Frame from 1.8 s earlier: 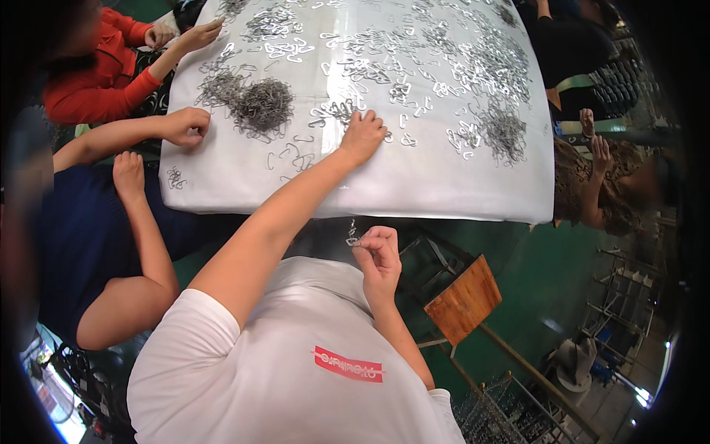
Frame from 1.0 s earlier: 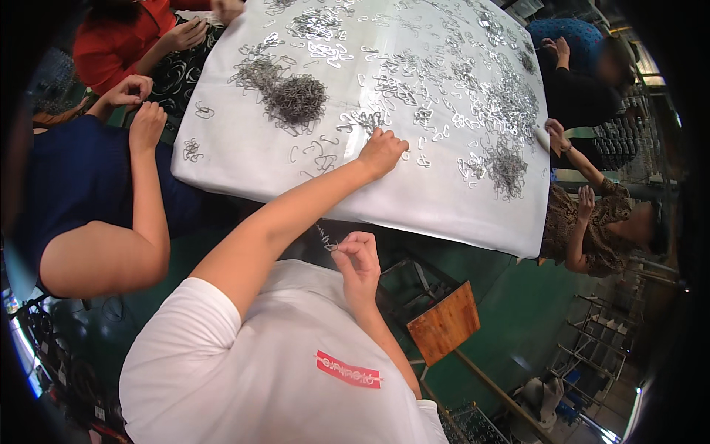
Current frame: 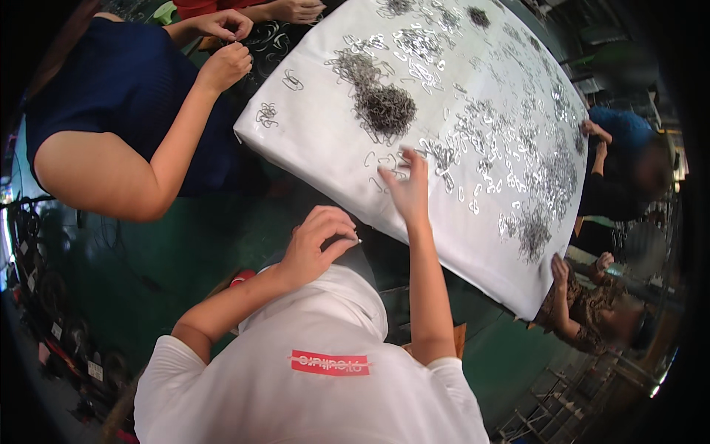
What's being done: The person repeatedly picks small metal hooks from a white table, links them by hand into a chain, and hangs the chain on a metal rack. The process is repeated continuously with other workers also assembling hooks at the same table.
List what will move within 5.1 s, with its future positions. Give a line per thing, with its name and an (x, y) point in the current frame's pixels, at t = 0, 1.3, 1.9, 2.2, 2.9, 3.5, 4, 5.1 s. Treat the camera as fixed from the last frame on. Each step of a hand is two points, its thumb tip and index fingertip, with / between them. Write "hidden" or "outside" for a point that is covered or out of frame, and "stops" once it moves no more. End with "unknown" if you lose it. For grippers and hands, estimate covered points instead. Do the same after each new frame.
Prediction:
long chain of metal hooks: (356, 238) (325, 226) (319, 251) (326, 246) (374, 248) (403, 256) (413, 256) (337, 228)
flat silver hook: (357, 240) (334, 244) (322, 254) (327, 248) (372, 248) (405, 264) (411, 267) hidden
thin wire hook: hidden hidden (358, 137) (361, 146) (379, 246) (409, 268) (412, 271) hidden
flat silver hook: hidden hidden hidden hidden hidden (472, 206) (471, 208) (338, 233)
left hand: (351, 245)/(351, 237) (329, 247)/(325, 241) (317, 256)/(312, 251) (322, 249)/(318, 246) (364, 250)/(367, 243) (452, 200)/(452, 187) (461, 206)/(468, 200) (332, 239)/(333, 231)
right hand: (381, 170)/(402, 151) (390, 150)/(381, 138) (365, 139)/(370, 137) (364, 150)/(366, 152) (382, 248)/(385, 247) (405, 270)/(411, 270) (410, 274)/(416, 274) (390, 192)/(390, 180)

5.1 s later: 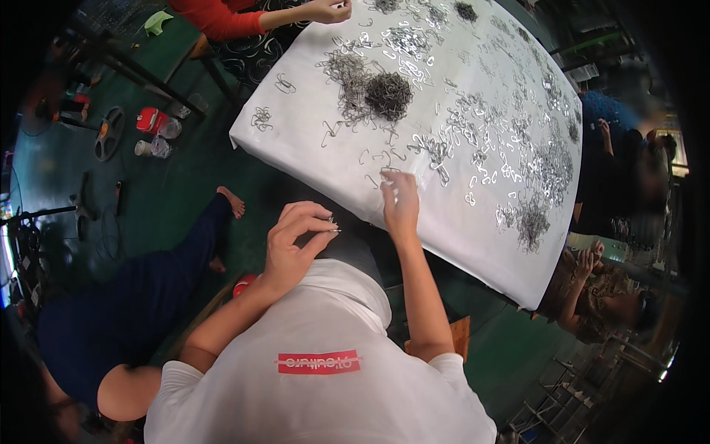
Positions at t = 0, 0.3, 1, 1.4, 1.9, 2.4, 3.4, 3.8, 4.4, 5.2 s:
long chain of metal hooks: (334, 224) (326, 225) (329, 212) (330, 213) (300, 238) (273, 290) (227, 390) (194, 442) outside outside
flat silver hook: (335, 229) (324, 225) (328, 215) (326, 219) (284, 267) (256, 348) hidden hidden hidden hidden
thin wire hook: hidden hidden (381, 126) (382, 123) (390, 127) (290, 257) outside outside hidden hidden
left hand: (330, 235)/(331, 227) (319, 231)/(318, 223) (323, 224)/(321, 216) (324, 228)/(320, 221) (290, 267)/(282, 267) (264, 339)/(257, 342) (268, 428)/(262, 430) (276, 427)/(271, 428) (260, 424)/(256, 424) (271, 424)/(268, 424)
right hand: (385, 188)/(385, 176) (396, 149)/(390, 140) (382, 130)/(383, 127) (382, 123)/(381, 120) (387, 126)/(391, 123) (289, 256)/(287, 249) outside/(212, 443) outside unknown

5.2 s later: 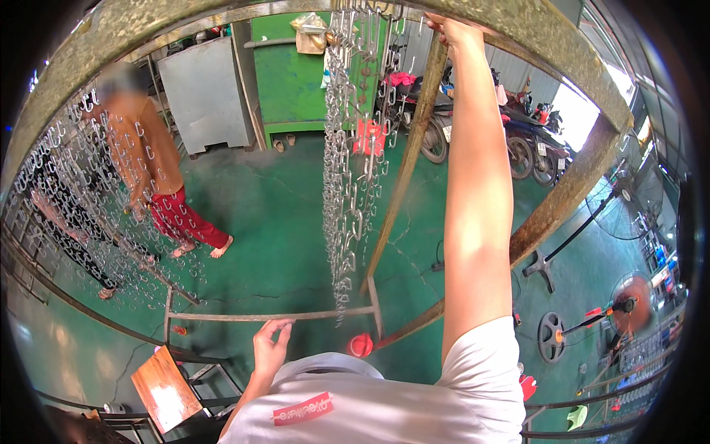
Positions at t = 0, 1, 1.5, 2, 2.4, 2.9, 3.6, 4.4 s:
long chain of metal hooks: (390, 133) (369, 191) (369, 191) (366, 177) (365, 185) (368, 188) hidden hidden
short chain of wire hooks: hidden hidden hidden (350, 265) (347, 266) (361, 273) (354, 380) outside
left hand: (288, 327)/(290, 321) (278, 339)/(280, 335) (267, 352)/(269, 349) (272, 359)/(273, 356) (273, 359)/(273, 356) (288, 354)/(290, 352) (311, 388)/(314, 388) outside
right hand: (430, 13)/(431, 10) (412, 154)/(412, 151) (366, 247)/(370, 239) (351, 252)/(355, 247) (350, 255)/(353, 253) (363, 265)/(367, 263) (347, 415)/(352, 415) outside

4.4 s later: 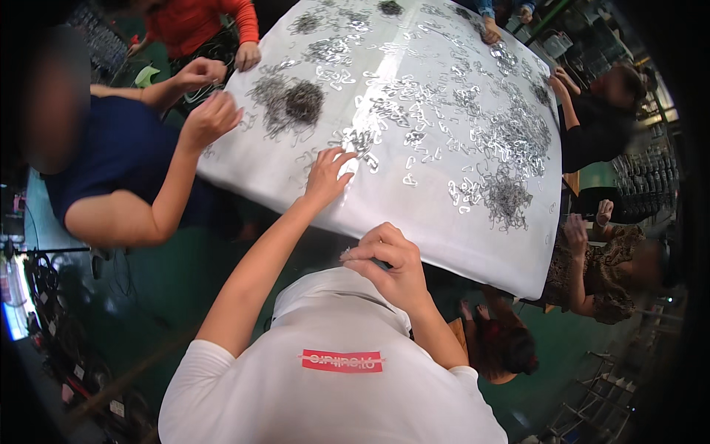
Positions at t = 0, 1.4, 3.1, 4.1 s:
short chain of wire hooks: (345, 256) (391, 331) (416, 292) (416, 292)
flat silver hook: hidden (375, 142) (377, 169) (361, 158)
small metal hook: hidden hidden (393, 160) (368, 158)
left hand: (347, 175)/(351, 158) (373, 163)/(376, 158) (376, 169)/(377, 168) (357, 159)/(357, 157)
right hand: (350, 266)/(347, 257) (485, 234)/(477, 201) (403, 161)/(402, 157) (368, 167)/(367, 164)

